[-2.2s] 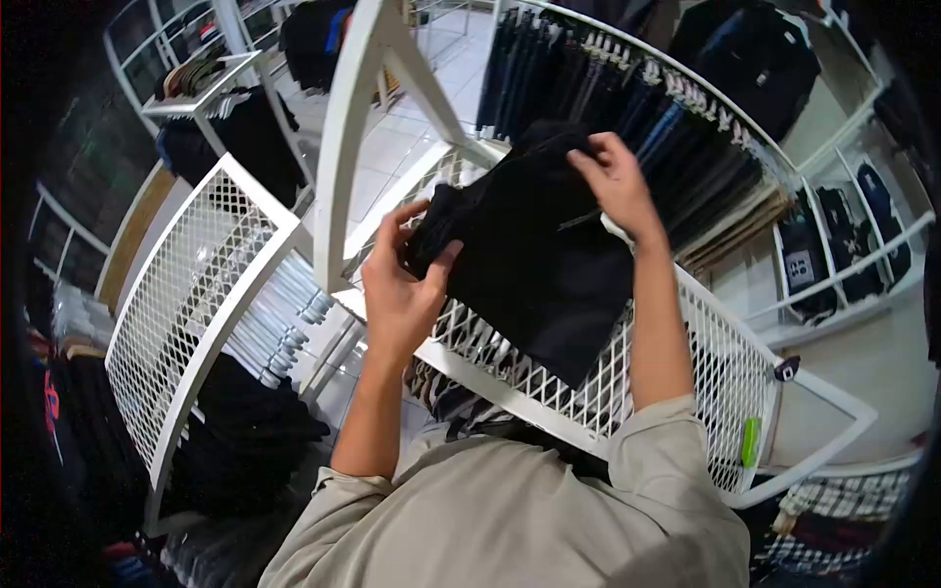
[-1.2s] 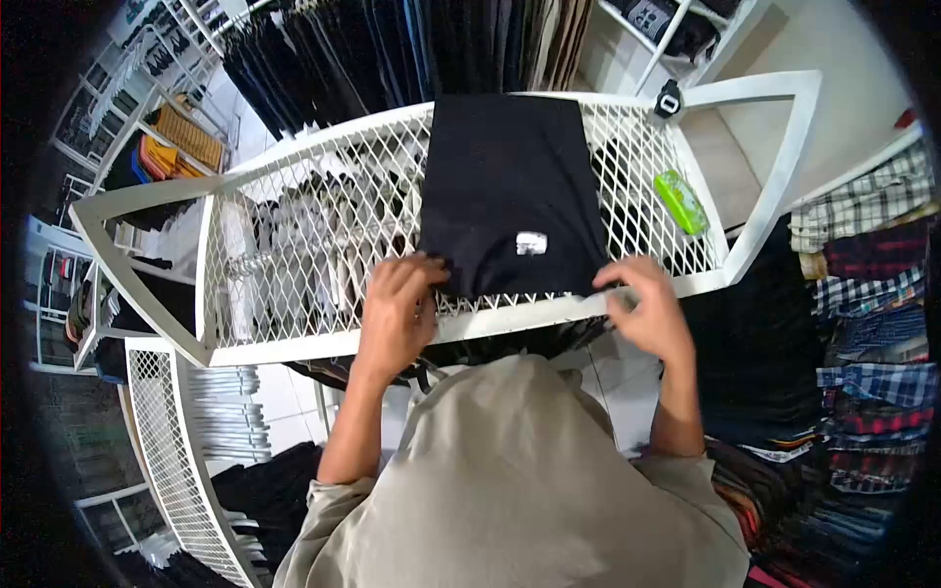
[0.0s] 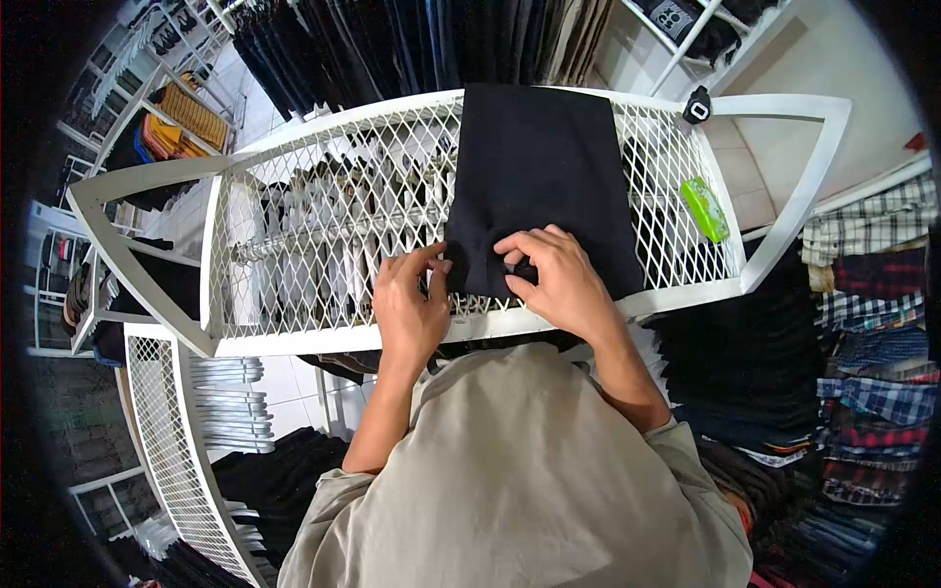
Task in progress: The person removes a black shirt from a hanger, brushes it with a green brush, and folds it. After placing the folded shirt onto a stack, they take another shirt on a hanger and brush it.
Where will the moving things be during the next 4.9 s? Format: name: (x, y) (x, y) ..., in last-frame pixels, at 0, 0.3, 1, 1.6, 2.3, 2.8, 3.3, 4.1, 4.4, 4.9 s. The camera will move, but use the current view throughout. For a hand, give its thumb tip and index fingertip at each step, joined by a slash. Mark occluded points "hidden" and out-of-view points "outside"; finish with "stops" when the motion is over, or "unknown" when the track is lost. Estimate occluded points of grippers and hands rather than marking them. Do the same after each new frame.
black folded T-shirt with tag: (540, 188) (540, 188) (545, 188) (548, 188) (536, 192) (549, 193) (553, 198) (498, 255) (512, 247) (558, 266)
left hand: (438, 269)/(438, 247) (432, 271)/(435, 252) (501, 280)/(486, 263) (501, 302)/(503, 292) (445, 250)/(437, 244) (465, 265)/(441, 262) (469, 278)/(445, 274) (485, 382)/(478, 377) (500, 343)/(511, 345) (460, 344)/(438, 323)
right hand: (512, 278)/(503, 248) (569, 286)/(569, 276) (606, 278)/(615, 262) (612, 303)/(620, 293) (586, 197)/(609, 169) (617, 284)/(636, 281) (625, 279)/(636, 275) (634, 245)/(645, 229) (627, 327)/(634, 316) (643, 326)/(647, 313)

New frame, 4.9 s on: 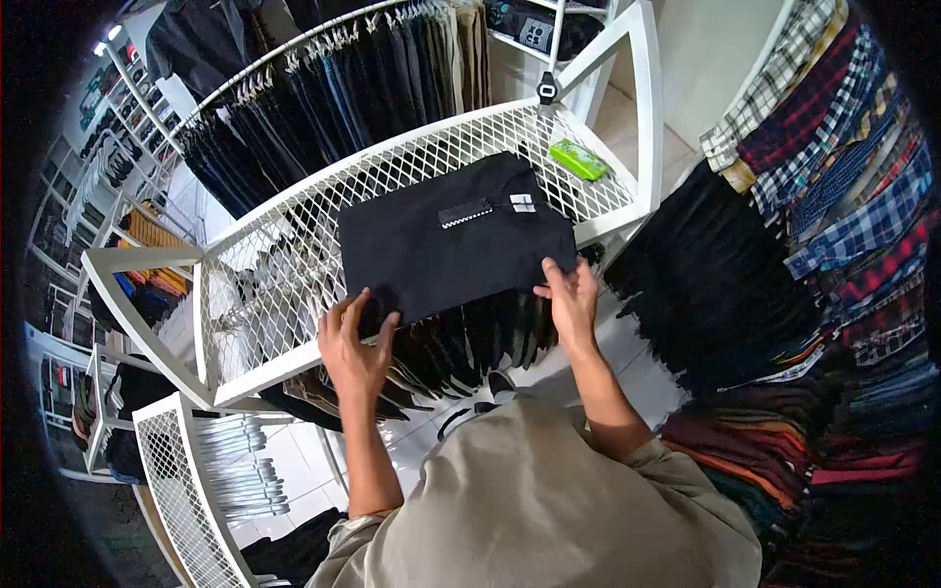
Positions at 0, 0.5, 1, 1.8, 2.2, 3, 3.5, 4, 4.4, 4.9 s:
black folded T-shirt with tag: (453, 238) (435, 248) (458, 238) (465, 297) (462, 316) outside hidden hidden hidden hidden
left hand: (389, 314)/(370, 303) (427, 355)/(422, 351) (377, 320)/(362, 329) (428, 386)/(411, 350) (420, 352)/(418, 337) outside unknown
right hand: (545, 260)/(550, 253) (523, 190)/(535, 168) (534, 271)/(551, 269) (534, 289)/(521, 281) (510, 279)/(501, 266) outside unknown

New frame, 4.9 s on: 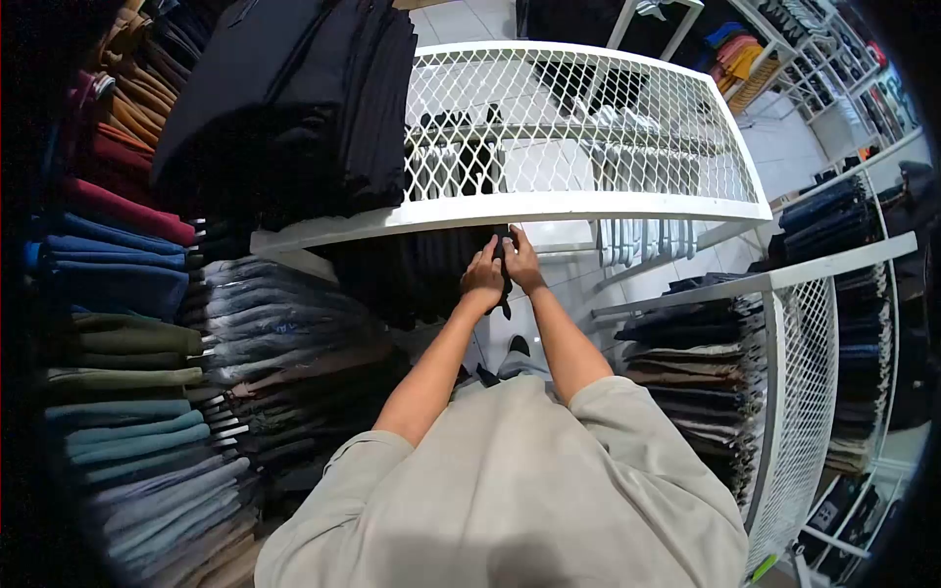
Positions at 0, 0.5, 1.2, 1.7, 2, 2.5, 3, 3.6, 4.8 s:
green brush: (763, 567) (763, 567) (763, 567) (763, 567) (763, 567) (764, 563) (736, 584) outside outside
black printed T-shirt on white hanger: (504, 265) (514, 265) (560, 313) (634, 477) (680, 538) (723, 569) (728, 563) (690, 568) (683, 564)
left hand: (497, 260)/(494, 235) (505, 261)/(502, 235) (549, 310)/(544, 281) (655, 455)/(674, 446) (698, 544)/(710, 528) (742, 561)/(739, 549) (749, 557)/(743, 546) (722, 557)/(709, 551) (715, 548)/(705, 541)
right hand: (504, 238)/(512, 224) (510, 231)/(520, 230) (576, 333)/(588, 335) (663, 497)/(682, 495) (723, 560)/(731, 558) (762, 560)/(771, 564) (724, 583)/(742, 586) (675, 578)/outside outside

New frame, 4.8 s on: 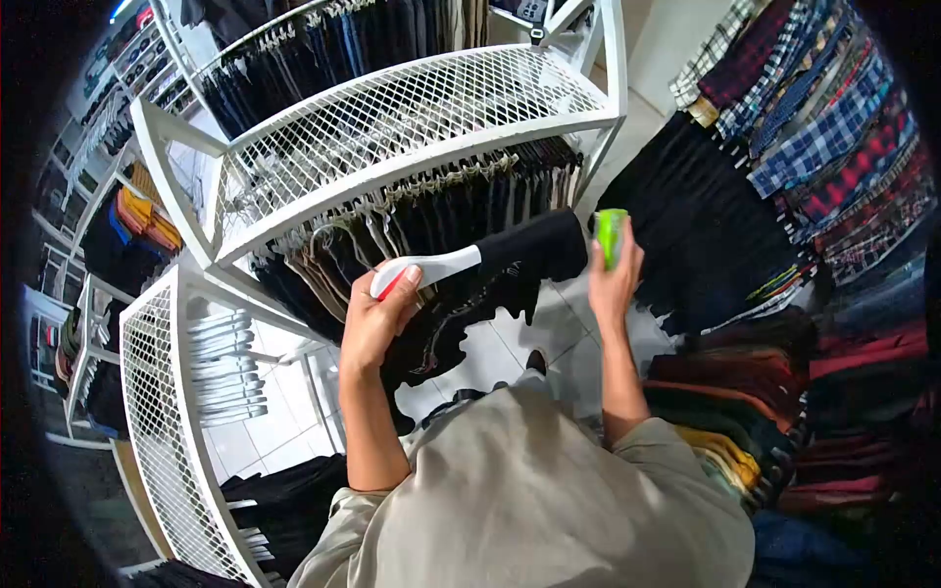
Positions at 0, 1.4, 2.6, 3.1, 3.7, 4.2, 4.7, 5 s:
green brush: (609, 235) (536, 224) (549, 209) (548, 220) (503, 241) (540, 227) (623, 212) (704, 224)
black printed T-shirt on white hanger: (463, 301) (439, 295) (417, 291) (414, 290) (438, 309) (454, 312) (511, 277) (605, 265)
left hand: (419, 268)/(421, 282) (425, 334)/(453, 293) (417, 325)/(446, 302) (414, 329)/(445, 300) (398, 275)/(399, 302) (405, 270)/(407, 296) (478, 247)/(468, 276) (601, 255)/(588, 237)
right hand: (598, 242)/(630, 216) (539, 244)/(540, 204) (550, 221)/(553, 192) (547, 236)/(553, 204) (498, 266)/(526, 217) (531, 249)/(566, 208) (611, 220)/(641, 191) (706, 239)/(696, 205)

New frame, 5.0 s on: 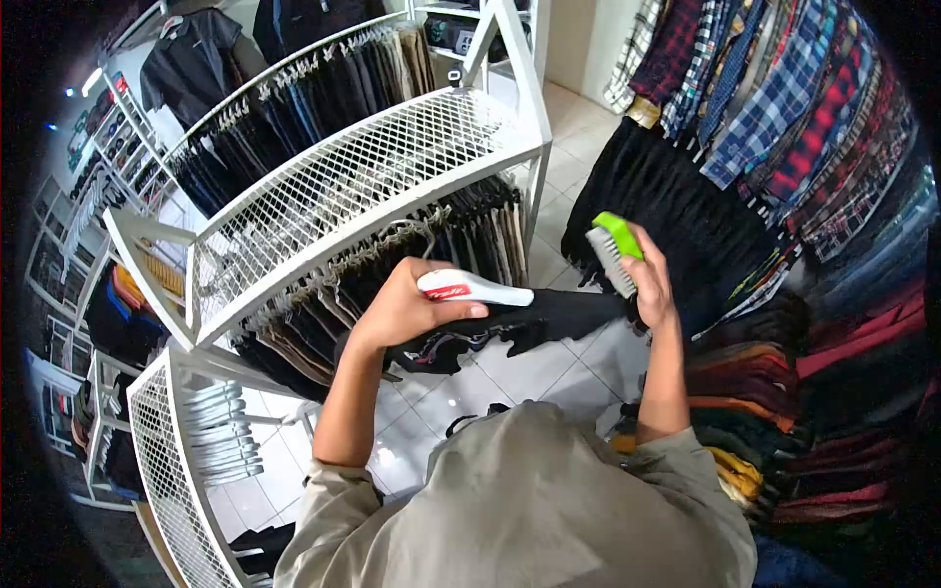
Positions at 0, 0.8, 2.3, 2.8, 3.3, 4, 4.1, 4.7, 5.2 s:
green brush: (616, 250) (571, 288) (428, 276) (441, 267) (444, 258) (356, 338) (379, 303) (437, 267) (429, 276)
black printed T-shirt on white hanger: (493, 323) (532, 313) (315, 395) (328, 382) (307, 381) (301, 392) (300, 388) (337, 376) (329, 392)
left hand: (483, 315)/(473, 297) (532, 237)/(529, 216) (295, 391)/(290, 383) (308, 417)/(302, 379) (314, 412)/(317, 385) (325, 411)/(333, 392) (322, 411)/(330, 393) (308, 408)/(311, 377) (269, 366)/(293, 380)
right hand: (620, 266)/(608, 229) (541, 312)/(572, 259) (422, 287)/(433, 248) (438, 276)/(444, 243) (443, 264)/(446, 237) (363, 353)/(352, 318) (380, 320)/(373, 289) (430, 279)/(438, 246) (416, 290)/(445, 251)

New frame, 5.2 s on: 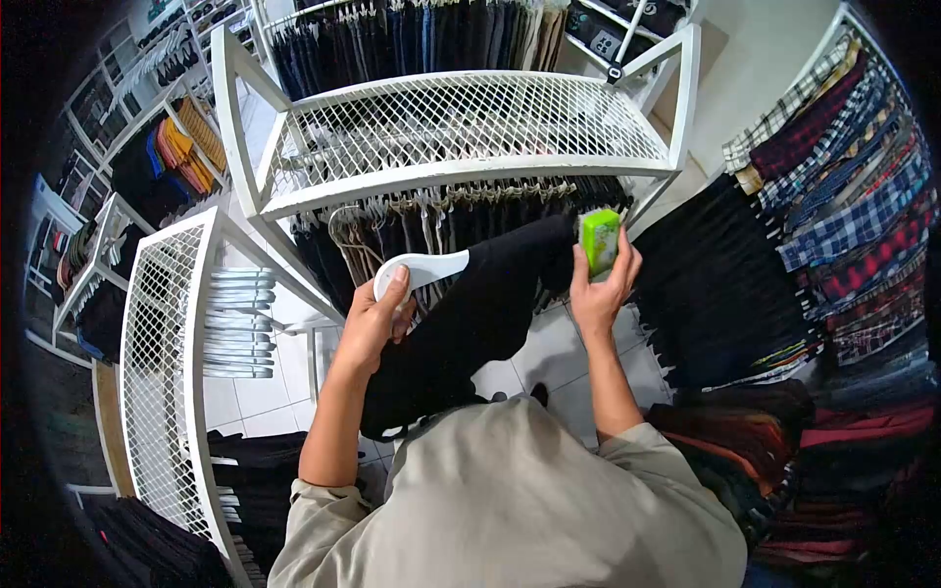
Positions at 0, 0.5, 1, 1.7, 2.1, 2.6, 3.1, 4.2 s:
green brush: (598, 241) (605, 241) (606, 244) (618, 211) (672, 151) (676, 116) (636, 116) (627, 146)
black printed T-shirt on white hanger: (463, 316) (465, 311) (469, 298) (538, 268) (583, 203) (611, 165) (598, 172) (352, 363)
left hand: (401, 264)/(414, 290) (406, 264)/(419, 287) (419, 268)/(427, 287) (508, 263)/(532, 231) (550, 198)/(581, 166) (599, 147)/(597, 135) (588, 155)/(573, 151) (328, 355)/(290, 332)
right hand: (579, 248)/(623, 226) (588, 244)/(629, 226) (592, 252)/(621, 228) (593, 249)/(611, 210) (655, 181)/(665, 160) (661, 144)/(664, 128) (622, 136)/(627, 119) (389, 349)/(379, 327)

